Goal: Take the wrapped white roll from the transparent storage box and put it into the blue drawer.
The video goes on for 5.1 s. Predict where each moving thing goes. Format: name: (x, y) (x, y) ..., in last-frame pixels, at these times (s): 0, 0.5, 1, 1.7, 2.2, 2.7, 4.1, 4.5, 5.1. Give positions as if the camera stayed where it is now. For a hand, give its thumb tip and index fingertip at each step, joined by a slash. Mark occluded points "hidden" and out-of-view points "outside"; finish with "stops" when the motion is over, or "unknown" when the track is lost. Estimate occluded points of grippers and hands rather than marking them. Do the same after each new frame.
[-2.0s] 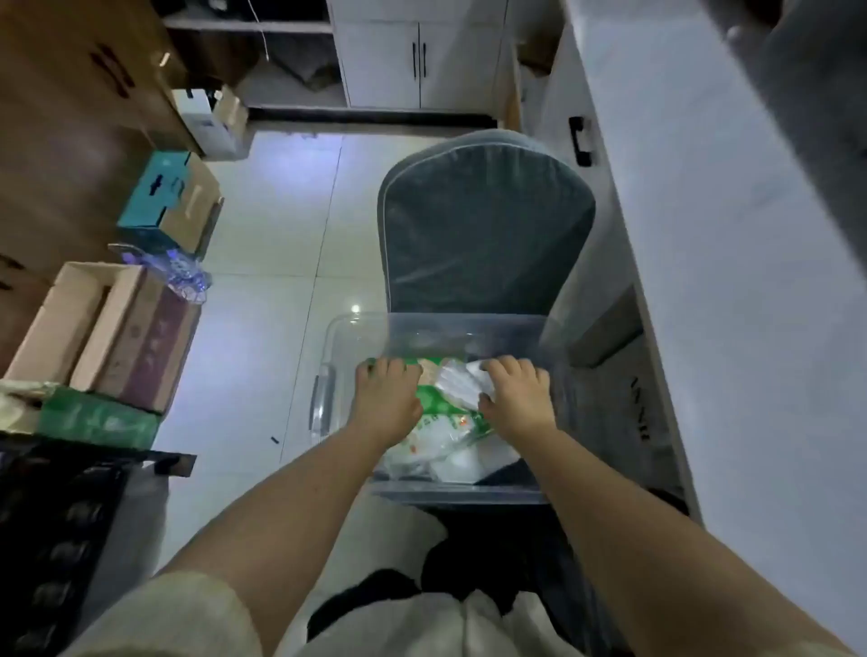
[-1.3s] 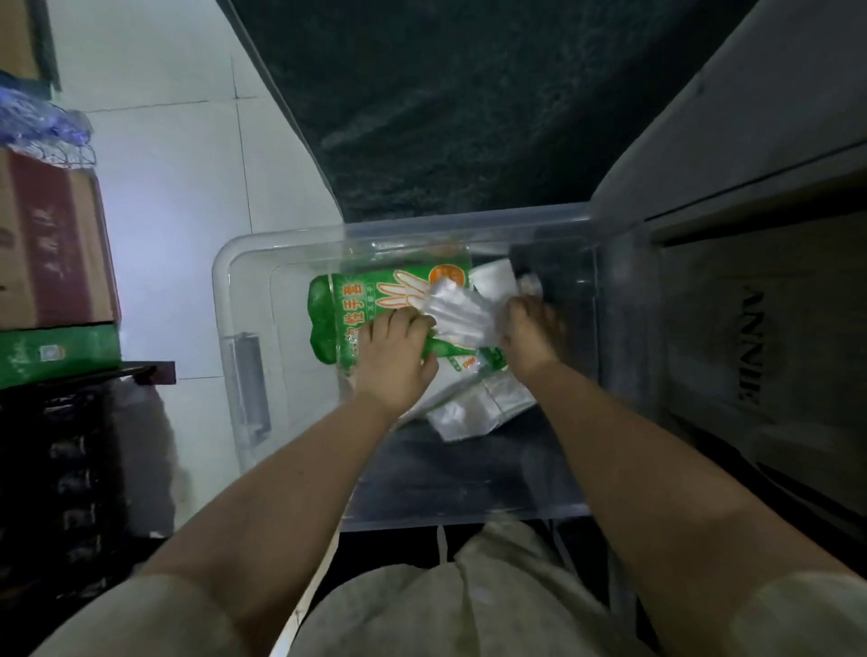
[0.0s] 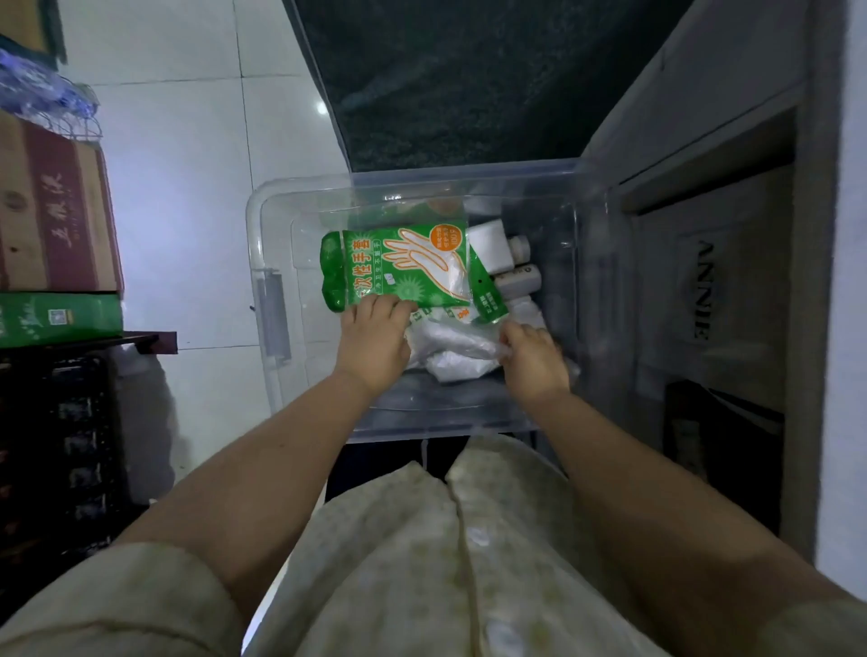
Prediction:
banded roll of clear plastic bags: (481, 344) (534, 383) (611, 472) outside outside outside outside outside outside
left hand: (397, 342)/(407, 307) (419, 368)/(434, 338) (493, 413)/(514, 393) outside outside outside outside outside outside
right hand: (517, 361)/(504, 345) (553, 407)/(555, 387) (611, 498)/(624, 479) outside outside outside outside outside outside

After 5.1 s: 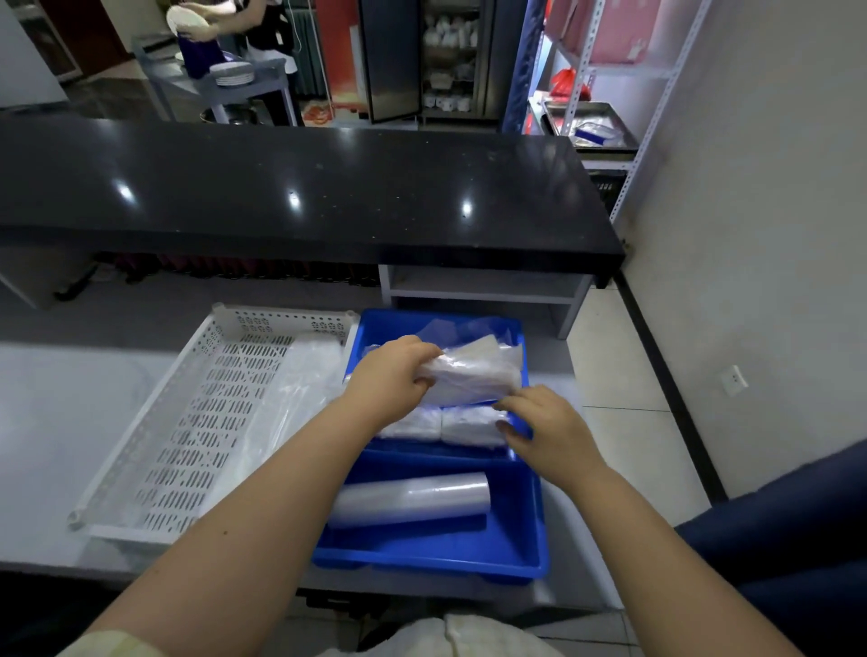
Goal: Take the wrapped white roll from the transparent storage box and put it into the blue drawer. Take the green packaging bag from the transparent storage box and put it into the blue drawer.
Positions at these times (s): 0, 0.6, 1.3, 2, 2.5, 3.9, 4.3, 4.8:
folded stack of clear plastic bags: (467, 370) (442, 426) hidden hidden hidden hidden hidden hidden
left hand: (432, 374)/(440, 353) (429, 419)/(425, 379) outside outside outside outside outside outside
right hand: (503, 429)/(499, 411) (466, 399)/(461, 386) outside outside outside outside outside outside

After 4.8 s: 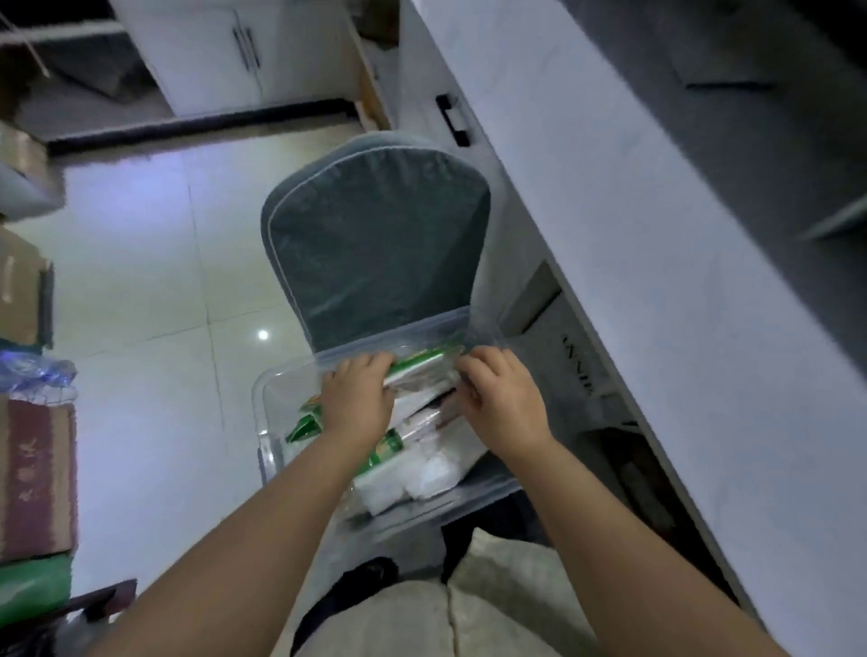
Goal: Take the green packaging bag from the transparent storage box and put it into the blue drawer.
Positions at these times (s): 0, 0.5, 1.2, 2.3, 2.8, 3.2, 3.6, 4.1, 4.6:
green glove package: (390, 383) (747, 458) hidden hidden outside hidden outside outside outside
left hand: (382, 386)/(392, 364) (745, 495)/(798, 468) unknown
right hand: (468, 390)/(460, 370) outside/(826, 649) unknown

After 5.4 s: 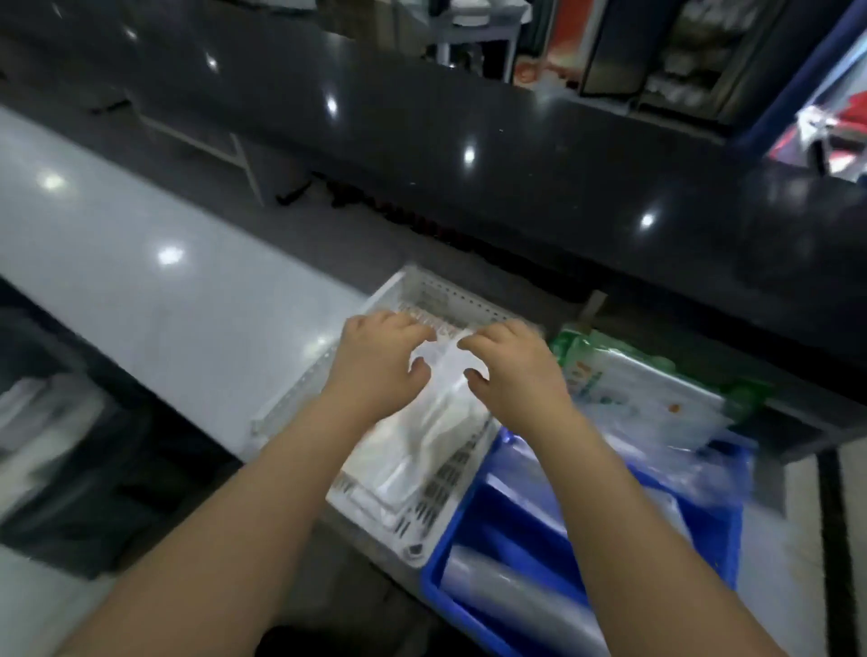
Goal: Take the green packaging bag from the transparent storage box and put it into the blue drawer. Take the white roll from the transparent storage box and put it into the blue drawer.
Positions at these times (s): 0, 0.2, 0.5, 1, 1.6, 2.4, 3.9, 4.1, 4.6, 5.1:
small wrapped white roll: hidden hidden hidden (53, 435) (53, 435) (42, 415) (115, 483) (275, 522) (557, 385) (584, 393)
folded stack of clear plastic bags: (542, 485) (542, 485) (542, 485) (542, 485) (542, 485) (542, 485) (542, 485) (542, 485) (542, 485) (580, 504)
left hand: (420, 363)/(429, 338) (188, 350)/(197, 321) outside outside outside (41, 425)/(47, 421) (93, 447)/(128, 444) (237, 483)/(276, 486) (513, 359)/(539, 353) (551, 376)/(572, 374)
right hand: (467, 366)/(460, 338) (279, 362)/(267, 337) outside outside (24, 397)/(19, 393) (43, 392)/(33, 392) (162, 596)/(172, 571) (319, 630)/(347, 605) (581, 522)/(590, 487) (581, 525)/(589, 473)

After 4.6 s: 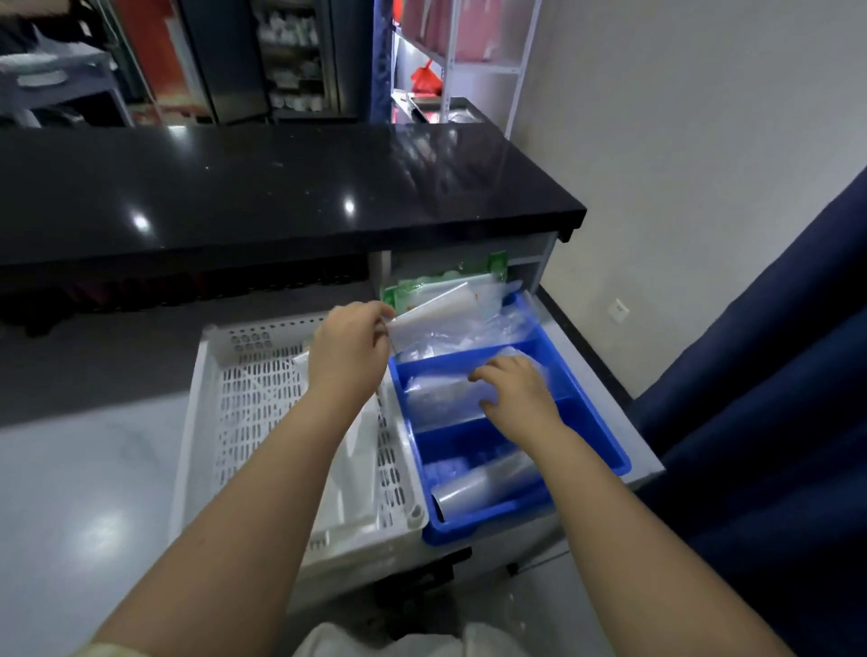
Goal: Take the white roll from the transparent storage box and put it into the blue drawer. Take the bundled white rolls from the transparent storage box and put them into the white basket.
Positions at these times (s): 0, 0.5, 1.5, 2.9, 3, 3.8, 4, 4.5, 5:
small wrapped white roll: (413, 322) (424, 325) (486, 314) (497, 380) stops
folded stack of clear plastic bags: (454, 393) (475, 395) (536, 323) (505, 382) stops
left hand: (373, 328)/(386, 311) (401, 325)/(412, 314) (467, 321)/(479, 311) (337, 415)/(324, 392) (258, 449)/(244, 423) unknown
right hand: (485, 399)/(474, 375) (483, 409)/(462, 376) (585, 316)/(590, 322) (397, 386)/(369, 367) (324, 412)/(296, 398) unknown

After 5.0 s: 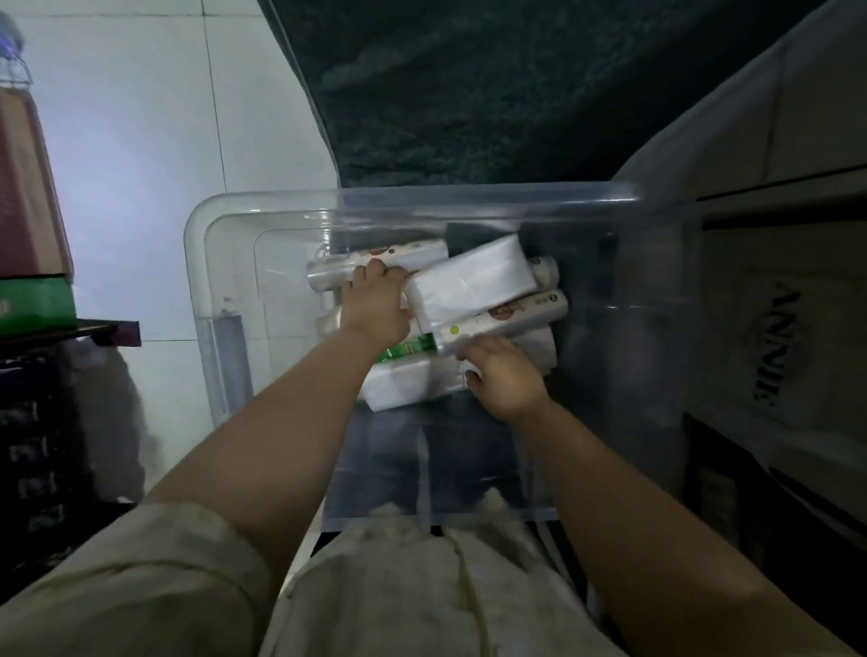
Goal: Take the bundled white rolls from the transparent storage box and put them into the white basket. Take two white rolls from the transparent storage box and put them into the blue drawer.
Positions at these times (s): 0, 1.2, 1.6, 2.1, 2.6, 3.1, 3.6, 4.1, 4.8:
banded bundle of white bag rolls: (433, 293) (557, 428) outside hidden outside outside outside outside hidden
left hand: (407, 313)/(405, 274) (523, 432)/(550, 418) outside unknown
right hand: (473, 372)/(460, 353) (584, 492)/(566, 448) outside unknown

